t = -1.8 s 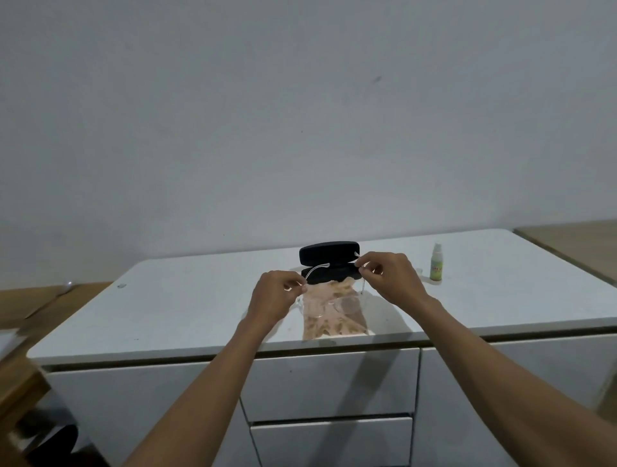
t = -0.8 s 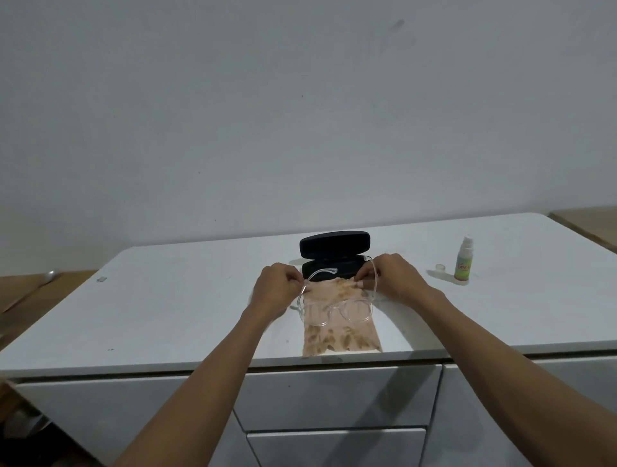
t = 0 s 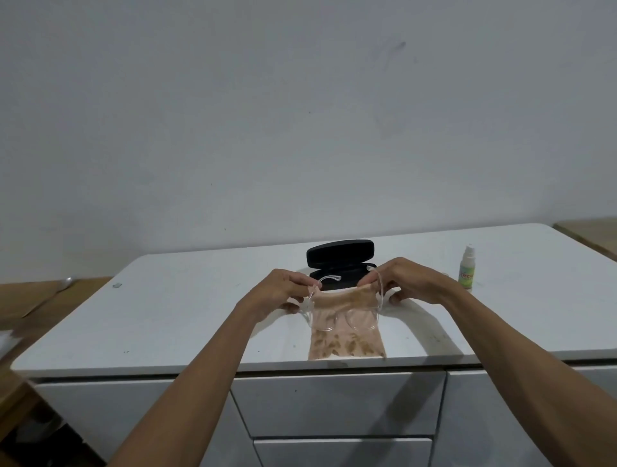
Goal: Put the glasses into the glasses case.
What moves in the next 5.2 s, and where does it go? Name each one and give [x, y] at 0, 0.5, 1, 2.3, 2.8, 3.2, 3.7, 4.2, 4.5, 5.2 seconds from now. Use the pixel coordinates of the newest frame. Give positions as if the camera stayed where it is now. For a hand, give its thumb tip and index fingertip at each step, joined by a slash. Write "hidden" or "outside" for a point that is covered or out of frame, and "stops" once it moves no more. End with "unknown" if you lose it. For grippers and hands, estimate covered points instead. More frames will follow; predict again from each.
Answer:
clear-framed glasses: [343, 319] [343, 319] [343, 319] [345, 305] [344, 306] [343, 308] [339, 313] [340, 315] [340, 315] [342, 267]
peach patterned cleaning cloth: [346, 324] [347, 333] [349, 335] [345, 318] [345, 320] [345, 320] [340, 321] [340, 322] [340, 321] [341, 270]
left hand: [309, 295]/[319, 290] [306, 286]/[310, 294] [318, 359]/[321, 340] [317, 306]/[304, 301] [310, 310]/[320, 301] [299, 314]/[312, 307] [324, 331]/[323, 304] [322, 332]/[325, 307] [320, 329]/[326, 304] [323, 276]/[326, 255]
right hand: [382, 287]/[362, 293] [385, 283]/[376, 291] [385, 344]/[379, 335] [373, 302]/[389, 303] [376, 290]/[376, 291] [364, 299]/[360, 300] [359, 322]/[354, 299] [353, 317]/[351, 302] [364, 329]/[350, 302] [360, 275]/[352, 254]

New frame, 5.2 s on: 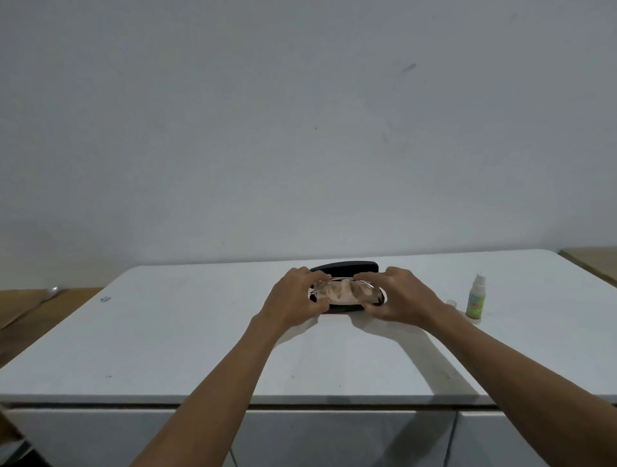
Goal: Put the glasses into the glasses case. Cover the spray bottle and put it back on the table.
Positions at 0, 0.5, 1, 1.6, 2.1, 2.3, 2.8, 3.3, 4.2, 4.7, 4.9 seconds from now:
black glasses case: [345, 279] [345, 279] [345, 279] [344, 285] [344, 295] [344, 297] [343, 296] [336, 260] stops
left hand: [325, 300]/[329, 277] [326, 298]/[328, 282] [320, 298]/[326, 283] [318, 259]/[323, 267] [320, 293]/[320, 284] [320, 305]/[319, 290] [324, 310]/[317, 294] [322, 271]/[315, 262] [385, 275]/[375, 254] [454, 311]/[455, 285] [449, 311]/[465, 313]
right hand: [364, 300]/[356, 277] [358, 292]/[351, 284] [368, 297]/[359, 280] [362, 259]/[358, 267] [363, 296]/[364, 288] [365, 305]/[365, 295] [361, 306]/[360, 290] [355, 266]/[352, 255] [401, 225]/[398, 208] [471, 287]/[490, 269] [469, 293]/[478, 281]

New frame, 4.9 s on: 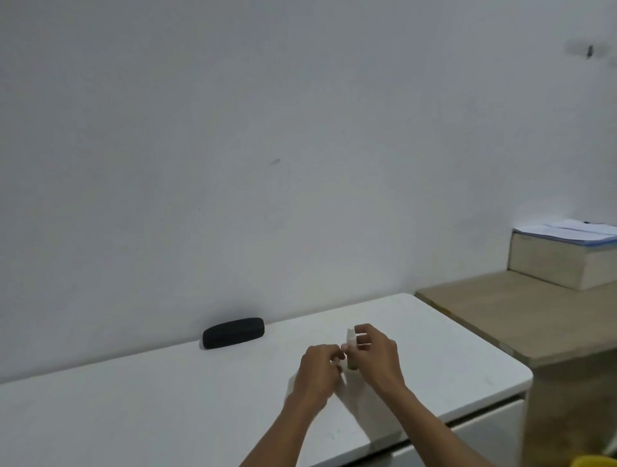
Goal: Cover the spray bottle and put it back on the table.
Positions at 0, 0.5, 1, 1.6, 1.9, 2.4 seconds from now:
small spray bottle with green label: [352, 350] [350, 350] [350, 349] [306, 337] [280, 323] [271, 314]
small clear bottle cap: [337, 359] [345, 319] [348, 327] [304, 319] [280, 306] [271, 300]
left hand: [334, 367]/[346, 366] [350, 325]/[347, 317] [350, 338]/[352, 327] [254, 367]/[232, 350] [251, 358]/[214, 349] [250, 360]/[214, 348]
right hand: [344, 346]/[350, 334] [344, 341]/[345, 344] [349, 340]/[344, 344] [300, 339]/[300, 335] [275, 325]/[277, 321] [265, 316]/[269, 311]

